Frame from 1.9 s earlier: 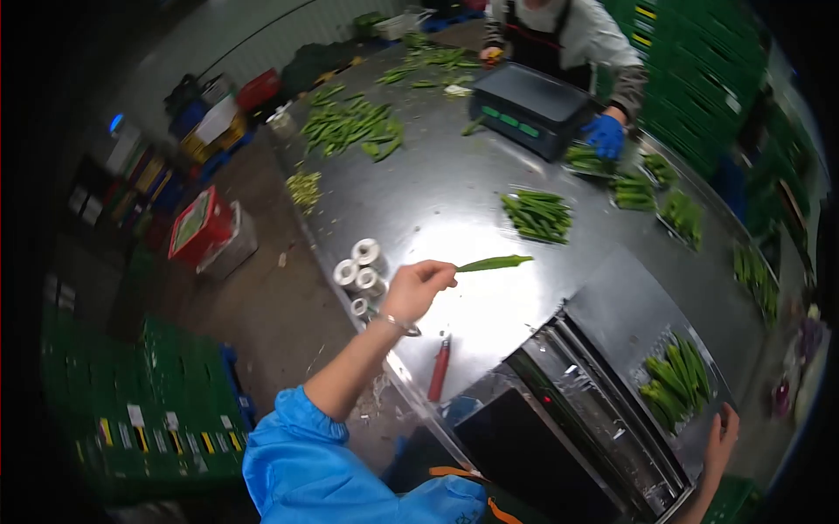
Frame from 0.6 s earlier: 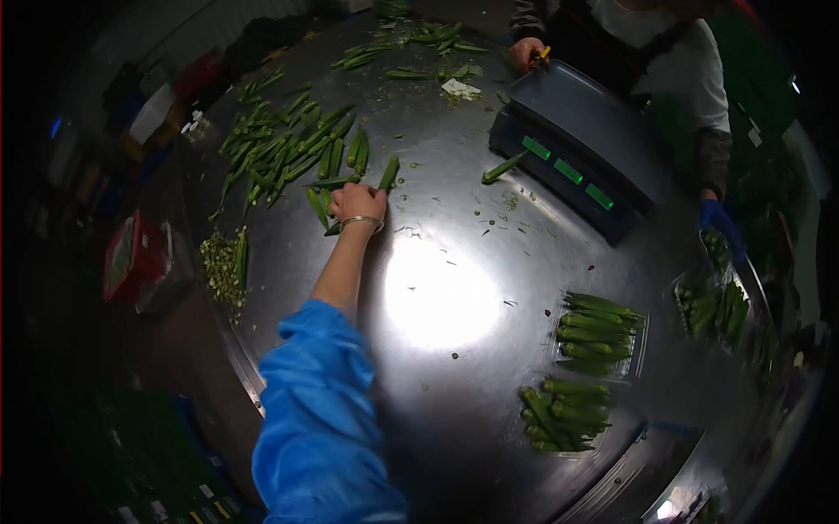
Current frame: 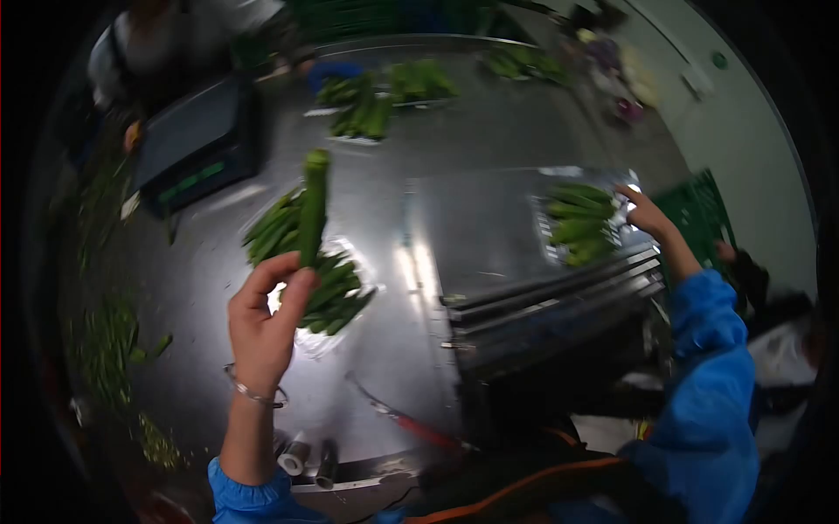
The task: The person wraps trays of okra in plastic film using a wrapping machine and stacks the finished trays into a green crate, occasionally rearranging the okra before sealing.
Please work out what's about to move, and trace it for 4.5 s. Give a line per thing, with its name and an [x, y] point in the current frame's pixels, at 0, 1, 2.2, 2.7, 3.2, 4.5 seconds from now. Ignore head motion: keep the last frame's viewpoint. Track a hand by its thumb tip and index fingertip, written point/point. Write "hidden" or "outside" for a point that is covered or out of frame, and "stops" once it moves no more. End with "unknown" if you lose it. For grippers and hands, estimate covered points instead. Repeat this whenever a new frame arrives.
clear tray of okra: [581, 223] [581, 223] [610, 249] [589, 374] [573, 427] [766, 231]
clear plastic wrapping film: [557, 318] [574, 303] [578, 271] [559, 300] stops
left hand: [307, 275]/[305, 258] [541, 328]/[524, 340] [606, 218]/[584, 232] [547, 400]/[547, 402] [521, 451]/[532, 458] [704, 245]/[700, 250]
right hand: [632, 220]/[615, 187] [648, 284]/[652, 282] [664, 207]/[633, 227] [643, 343]/[628, 358] [621, 396]/[616, 397] [766, 249]/[761, 245]

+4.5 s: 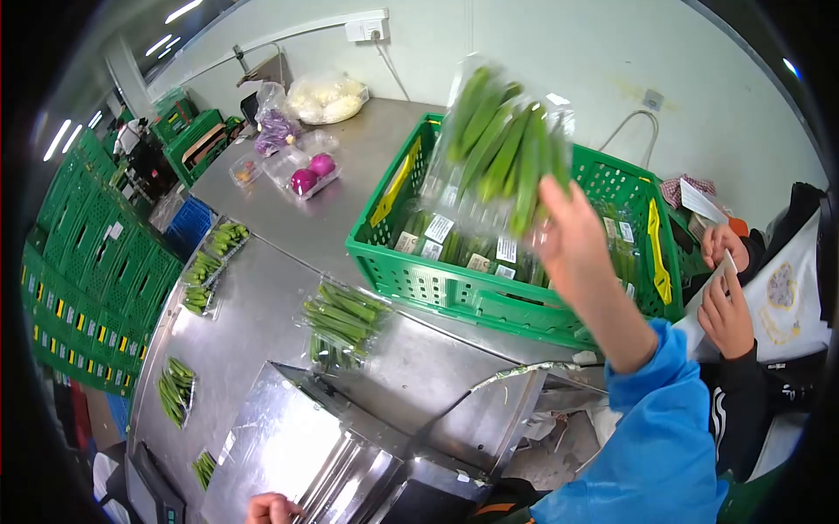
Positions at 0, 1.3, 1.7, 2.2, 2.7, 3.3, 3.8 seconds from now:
clear tray of okra: [505, 151] hidden hidden hidden hidden [428, 376] [428, 376]
clear tray of okra: outside outside outside outside [266, 488] [238, 523] [238, 523]
clear plastic wrapping film: [331, 508] [331, 508] [331, 508] [331, 508] [331, 508] [338, 513] outside
left hand: [275, 500]/[285, 500] outside outside outside outside outside unknown
right hand: [549, 182]/[539, 174] [385, 466]/[385, 449] outside outside [264, 504]/[237, 499] [343, 500]/[353, 488] [284, 491]/[298, 519]

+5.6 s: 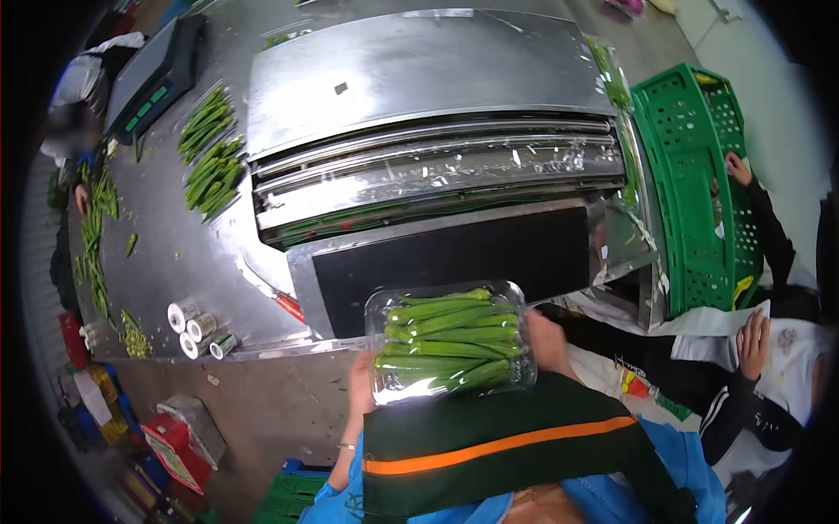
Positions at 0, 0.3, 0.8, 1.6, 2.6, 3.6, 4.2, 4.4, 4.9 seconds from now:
clear tray of okra: [448, 343] [453, 360] [692, 160] [626, 116] [632, 126] stops
clear tray of okra: [215, 177] [215, 177] [215, 177] [215, 177] [152, 132] [427, 58] [427, 58] [426, 61] [454, 250]
clear plastic wrapping film: [446, 177] [446, 177] [446, 177] [446, 177] [446, 177] [448, 195] [432, 73] [436, 110] [443, 180]
left hand: [374, 354]/[382, 356] [388, 345]/[411, 340] [713, 209]/[696, 161] [174, 241]/[169, 244] [126, 194]/[132, 189] [282, 247]/[277, 276] [337, 6]/[364, 20] [330, 25]/[365, 52] [332, 276]/[345, 281]
right hand: [526, 321]/[518, 322] [528, 353]/[507, 345] [717, 201]/[697, 175] [664, 137]/[661, 128] [431, 34]/[421, 5] [621, 191]/[639, 213] outside/[472, 6] [511, 10]/[494, 49] [557, 223]/[535, 247]

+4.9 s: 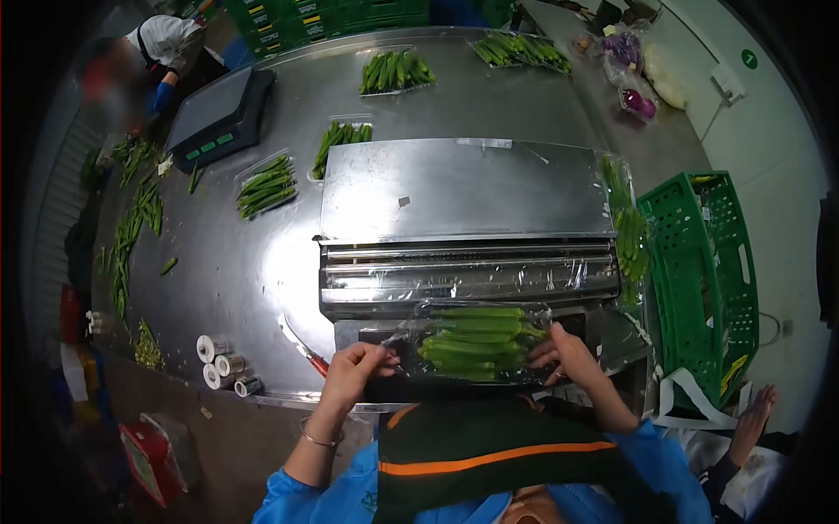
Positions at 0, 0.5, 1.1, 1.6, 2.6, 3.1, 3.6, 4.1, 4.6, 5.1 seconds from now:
clear tray of okra: [476, 343] [454, 418] [574, 404] [634, 216] [638, 223] stops
clear tray of okra: [266, 186] [266, 186] [266, 186] [266, 186] [270, 146] [471, 181] [477, 180] [469, 181] stops
left hand: [380, 350]/[388, 356] [359, 409]/[368, 413] [547, 379]/[555, 358] [231, 239]/[224, 234] [228, 187]/[227, 190] [412, 215]/[396, 173] [457, 222]/[452, 139] [438, 215]/[432, 141] [442, 216]/[441, 152] [415, 203]/[408, 162]
right hand: [558, 327]/[540, 345] [553, 406]/[555, 412] [618, 366]/[598, 348] [658, 256]/[651, 251] [512, 193]/[512, 154] [518, 214]/[525, 156] [524, 195]/[522, 183] [513, 208]/[506, 181] [516, 211]/[516, 185] [515, 217]/[515, 198]

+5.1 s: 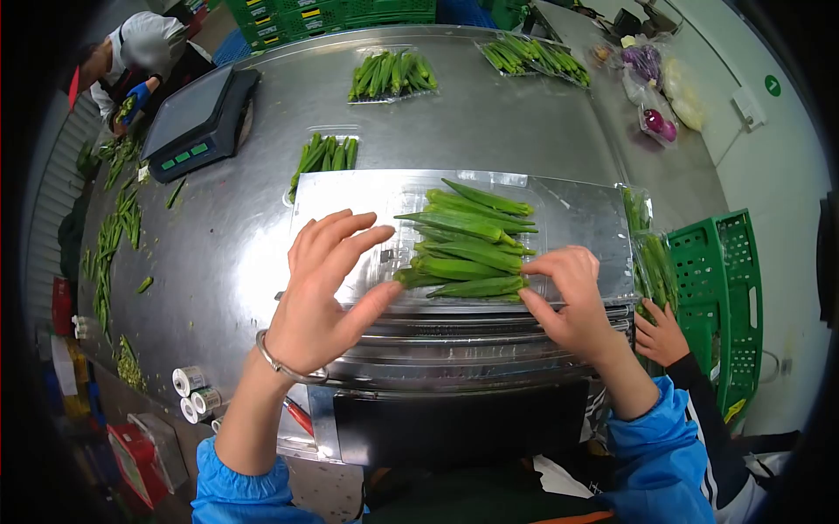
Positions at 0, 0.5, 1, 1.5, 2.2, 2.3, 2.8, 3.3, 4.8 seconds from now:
clear tray of okra: [469, 244] [467, 244] [469, 245] [464, 242] [464, 242] [464, 242] [464, 242] [464, 242] [442, 483]
clear plastic wrapping film: [459, 356] [459, 356] [459, 356] [459, 356] [459, 356] [460, 352] [467, 347] [465, 202] [464, 346]
left hand: [393, 292]/[385, 232] [391, 311]/[397, 278] [418, 328]/[426, 307] [381, 332]/[388, 311] [321, 366]/[319, 346] [320, 374]/[312, 359] [331, 391]/[321, 410] [387, 158]/[398, 152] [342, 472]/[350, 476]
right hand: [526, 296]/[530, 274] [524, 292]/[526, 277] [517, 311]/[519, 292] [508, 266]/[507, 253] [567, 288]/[572, 276] [604, 306]/[610, 308] [597, 381]/[604, 394] [528, 161]/[519, 158] [530, 473]/[524, 476]

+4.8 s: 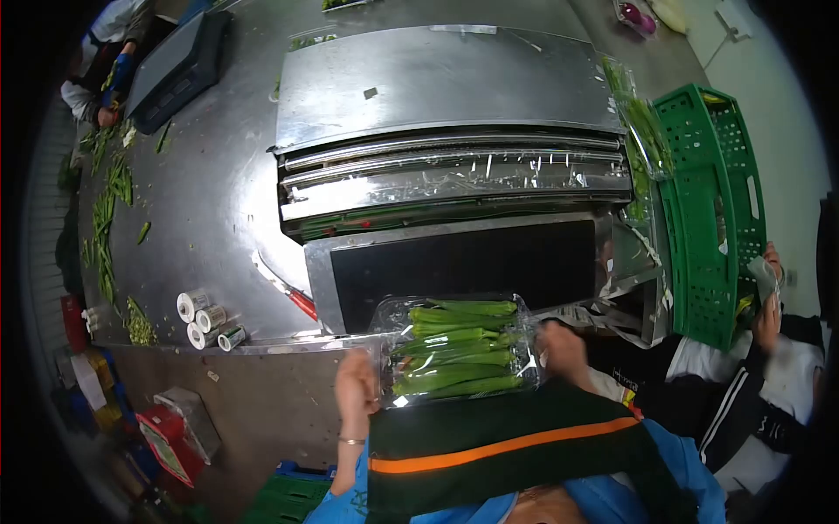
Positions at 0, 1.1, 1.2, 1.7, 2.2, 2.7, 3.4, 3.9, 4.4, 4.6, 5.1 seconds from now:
clear tray of okra: [456, 350] [660, 130] stops
clear tray of okra: [302, 47] [302, 47] [302, 47] [283, 61] [259, 80] [315, 24] [466, 63] [478, 66] stops
clear plastic wrapping film: [452, 183] [452, 183] [452, 183] [452, 183] [452, 183] [452, 183] [452, 183] [470, 175] [463, 184] [510, 197] [472, 83]
left hand: [350, 355]/[360, 359] [222, 99]/[223, 93] [234, 115]/[236, 116] [276, 93]/[278, 99] [237, 119]/[236, 121] [244, 48]/[249, 50] [407, 72]/[403, 43] [330, 178]/[311, 180] [336, 216]/[333, 239] [268, 199]/[278, 283] [408, 17]/[416, 31]
right hand: [549, 329]/[544, 335] [677, 164]/[664, 158] [678, 174]/[666, 166] [667, 238]/[660, 241] [731, 151]/[719, 160] [534, 349]/[517, 337] [475, 56]/[469, 34] [600, 151]/[614, 153] [604, 190]/[613, 207] [708, 150]/[717, 191] [523, 15]/[512, 29]

